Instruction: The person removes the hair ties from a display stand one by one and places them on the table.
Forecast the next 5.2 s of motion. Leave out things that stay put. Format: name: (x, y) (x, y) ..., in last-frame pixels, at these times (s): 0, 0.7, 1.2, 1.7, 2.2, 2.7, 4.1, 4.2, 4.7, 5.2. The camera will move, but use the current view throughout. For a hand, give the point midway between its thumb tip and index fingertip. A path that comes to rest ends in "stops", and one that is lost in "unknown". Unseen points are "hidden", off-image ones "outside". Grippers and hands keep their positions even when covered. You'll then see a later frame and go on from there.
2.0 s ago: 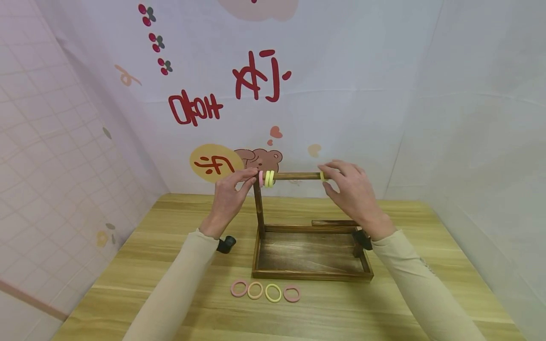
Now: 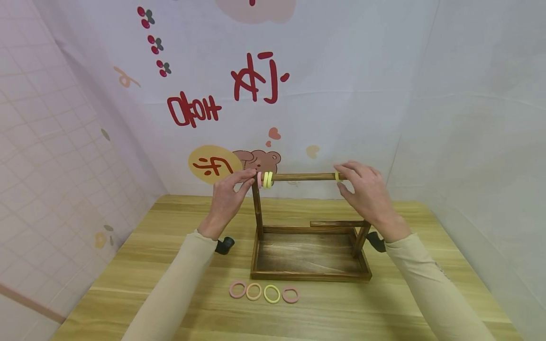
yellow hair tie: (337, 176) (344, 176) (353, 176) (359, 180) (352, 197) (340, 221) (310, 283) (310, 284) (310, 289) (309, 293)
right hand: (339, 176) (346, 176) (354, 174) (359, 180) (352, 197) (338, 222) (308, 286) (308, 287) (307, 291) (308, 295)

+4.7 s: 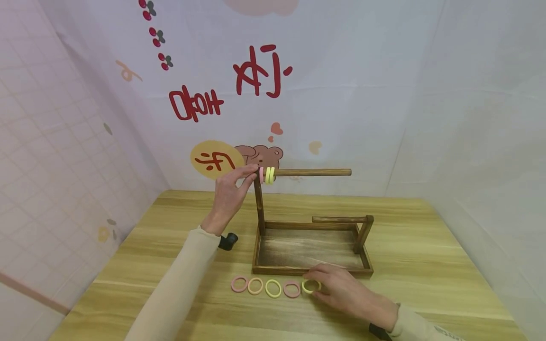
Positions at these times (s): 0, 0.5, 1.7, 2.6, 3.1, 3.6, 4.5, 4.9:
right hand: (309, 288) (309, 291) (299, 238) (280, 194) (274, 182) (270, 178) stops

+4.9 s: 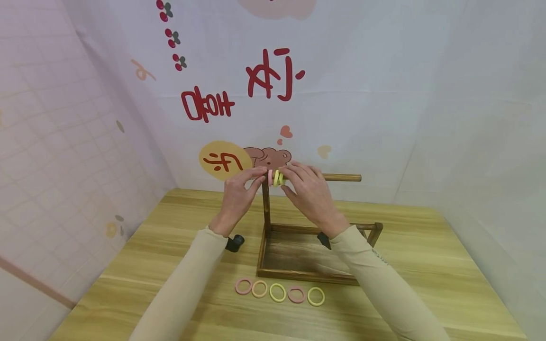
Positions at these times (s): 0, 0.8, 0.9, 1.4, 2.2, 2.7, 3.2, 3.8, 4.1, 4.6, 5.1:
yellow hair tie: (281, 178) (286, 178) (287, 178) (291, 178) (297, 178) (302, 178) (306, 178) (309, 178) (310, 178) (313, 178) (316, 178)
right hand: (281, 179) (286, 178) (286, 179) (291, 178) (297, 178) (303, 177) (307, 177) (310, 178) (312, 178) stops

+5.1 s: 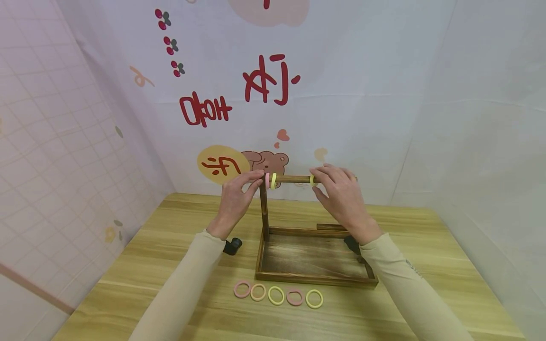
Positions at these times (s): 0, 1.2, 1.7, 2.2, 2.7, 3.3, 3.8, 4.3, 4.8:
yellow hair tie: (312, 180) (322, 179) (325, 180) (329, 179) (331, 180) (335, 180) (339, 180) (346, 180) (350, 180)
right hand: (313, 180) (323, 181) (326, 181) (329, 180) (333, 181) (337, 180) (342, 180) (347, 181) (352, 182)

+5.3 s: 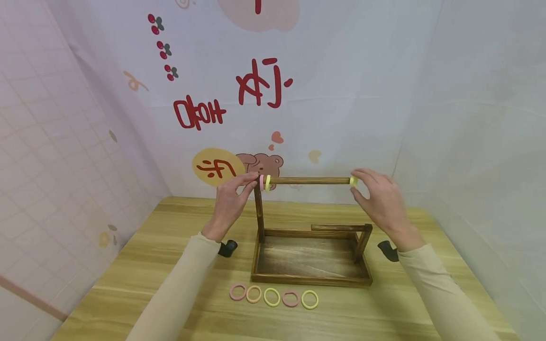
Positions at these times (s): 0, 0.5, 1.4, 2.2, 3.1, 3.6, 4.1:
yellow hair tie: (352, 181) (358, 189) (352, 221) (336, 261) (327, 294) stops
right hand: (354, 182) (359, 190) (352, 221) (332, 262) (325, 298) (326, 301) (322, 277)

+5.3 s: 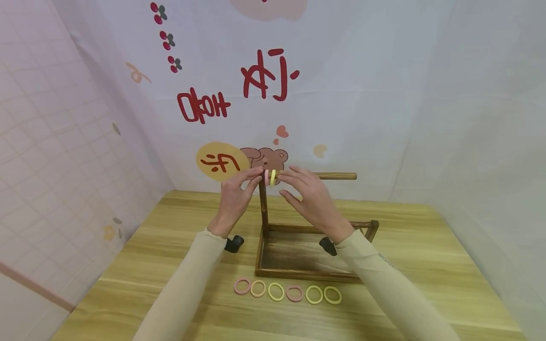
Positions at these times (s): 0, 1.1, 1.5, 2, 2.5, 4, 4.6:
yellow hair tie: (273, 177) (273, 177) (273, 177) (274, 177) (273, 178) (281, 178) (286, 177)
right hand: (280, 186) (272, 180) (272, 179) (272, 178) (272, 179) (280, 177) (284, 176)

